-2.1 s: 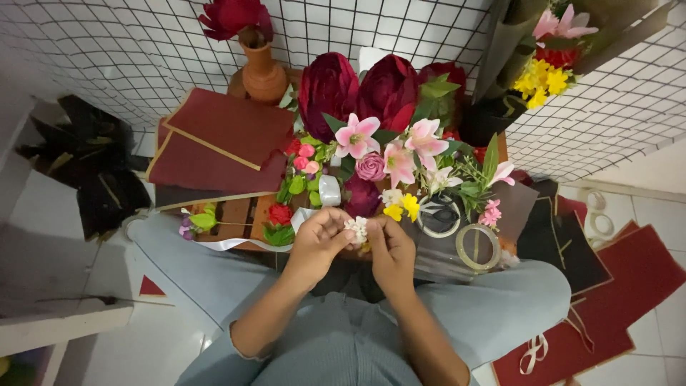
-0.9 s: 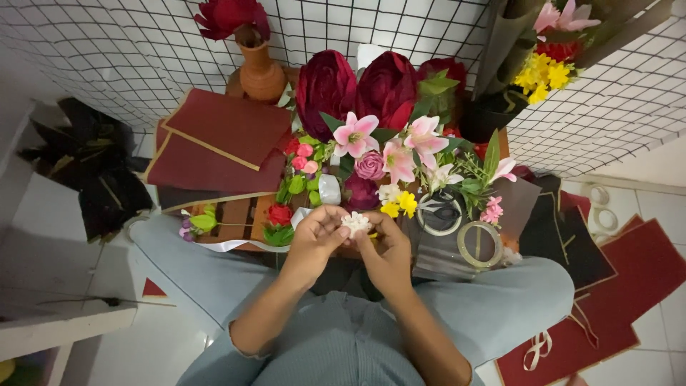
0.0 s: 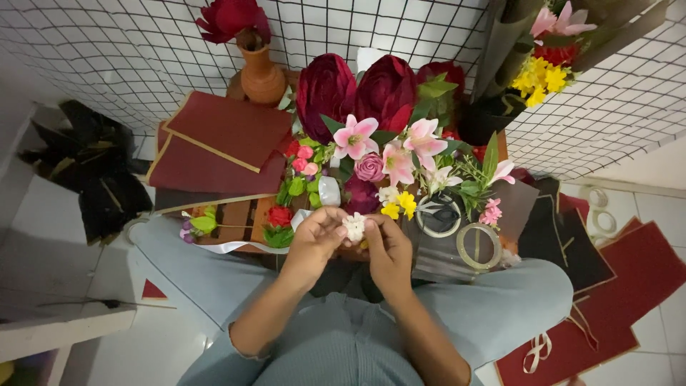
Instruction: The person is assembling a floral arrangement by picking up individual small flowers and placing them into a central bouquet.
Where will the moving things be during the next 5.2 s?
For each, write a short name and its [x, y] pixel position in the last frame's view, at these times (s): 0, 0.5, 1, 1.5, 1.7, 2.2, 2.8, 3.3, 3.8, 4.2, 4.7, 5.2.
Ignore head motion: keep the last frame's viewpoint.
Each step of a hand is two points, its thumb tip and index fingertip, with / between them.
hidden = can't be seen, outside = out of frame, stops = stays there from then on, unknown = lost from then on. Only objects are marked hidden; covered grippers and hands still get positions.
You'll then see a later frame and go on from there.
right hand: [370, 225]/[357, 223] [351, 242]/[353, 224] [356, 236]/[357, 224] [356, 238]/[362, 223] [370, 226]/[363, 228] [370, 224]/[358, 235] [367, 226]/[356, 227] [369, 225]/[357, 228] [371, 225]/[357, 221] [354, 232]/[359, 225] [375, 226]/[357, 229] [351, 239]/[356, 225]

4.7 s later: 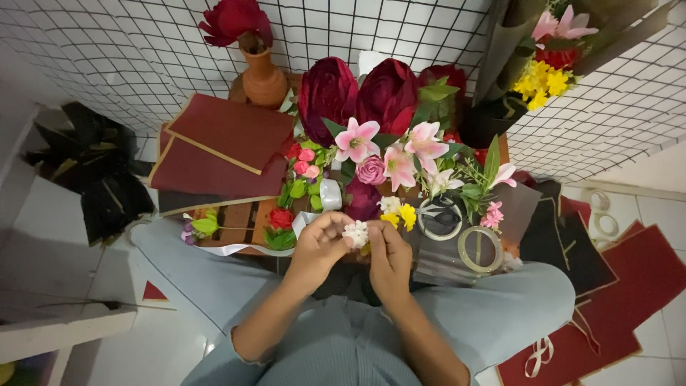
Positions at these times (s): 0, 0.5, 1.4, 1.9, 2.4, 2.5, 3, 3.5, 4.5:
left hand: [355, 239]/[354, 226] [353, 231]/[352, 219] [344, 228]/[345, 221] [343, 224]/[346, 216] [361, 238]/[350, 219] [358, 236]/[349, 220] [356, 242]/[352, 223] [357, 247]/[356, 226] [351, 242]/[351, 226]
right hand: [377, 229]/[358, 232] [352, 243]/[358, 228] [352, 242]/[355, 226] [352, 237]/[357, 221] [374, 229]/[355, 220] [372, 231]/[354, 223] [376, 229]/[359, 228] [370, 231]/[360, 238] [352, 238]/[356, 236]

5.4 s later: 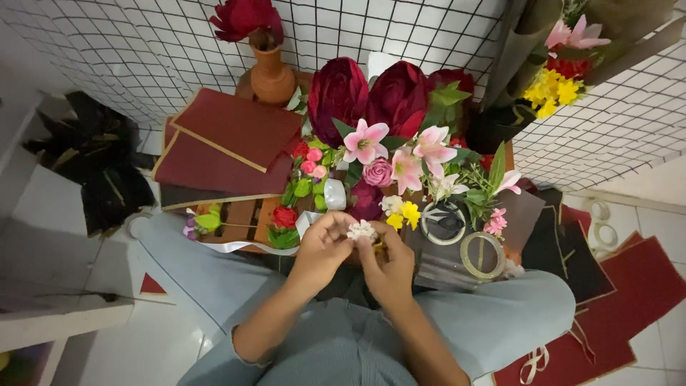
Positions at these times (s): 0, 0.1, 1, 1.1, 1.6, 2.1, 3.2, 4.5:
right hand: [366, 240]/[365, 228] [365, 242]/[363, 228] [374, 238]/[364, 227] [366, 236]/[362, 231] [349, 241]/[363, 229] [376, 231]/[366, 229] [382, 234]/[367, 221] [371, 235]/[366, 219]

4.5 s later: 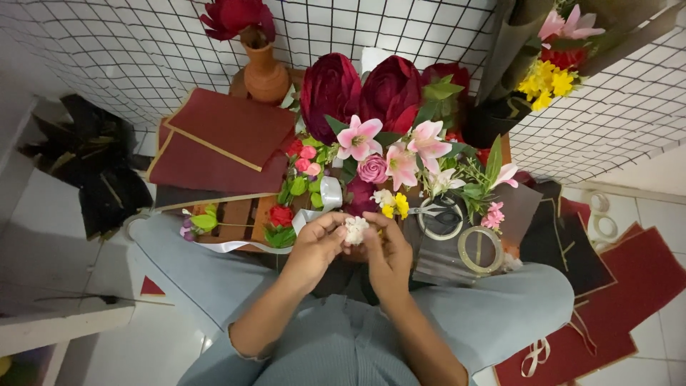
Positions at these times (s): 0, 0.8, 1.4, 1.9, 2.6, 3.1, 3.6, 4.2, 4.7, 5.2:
right hand: [367, 231]/[362, 216] [365, 232]/[364, 218] [367, 230]/[363, 218] [364, 233]/[363, 222] [364, 235]/[363, 227] [368, 234]/[362, 232] [363, 235]/[364, 229] [360, 240]/[366, 224] [356, 242]/[364, 224] [368, 232]/[367, 227]

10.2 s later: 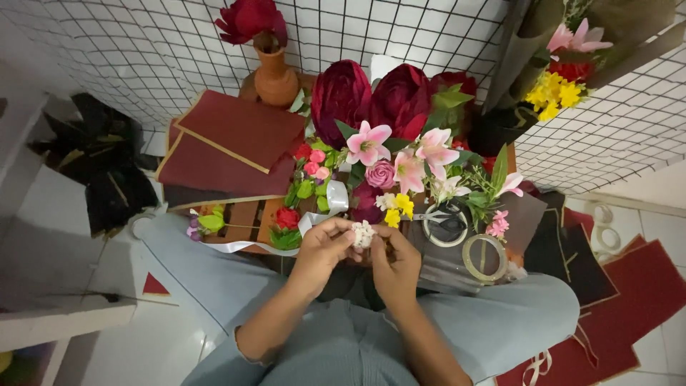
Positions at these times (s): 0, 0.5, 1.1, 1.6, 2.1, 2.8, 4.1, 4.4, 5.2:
left hand: [354, 232]/[358, 226] [346, 228]/[356, 223] [362, 237]/[359, 223] [346, 245]/[360, 224] [340, 228]/[357, 225] [341, 225]/[356, 213] [356, 236]/[364, 229] [358, 236]/[365, 229] [357, 244]/[359, 229]
right hand: [376, 235]/[366, 231] [372, 243]/[365, 229] [367, 240]/[363, 226] [371, 237]/[365, 228] [364, 238]/[365, 228] [350, 241]/[369, 214] [361, 242]/[371, 220] [369, 238]/[369, 217] [376, 245]/[370, 220]

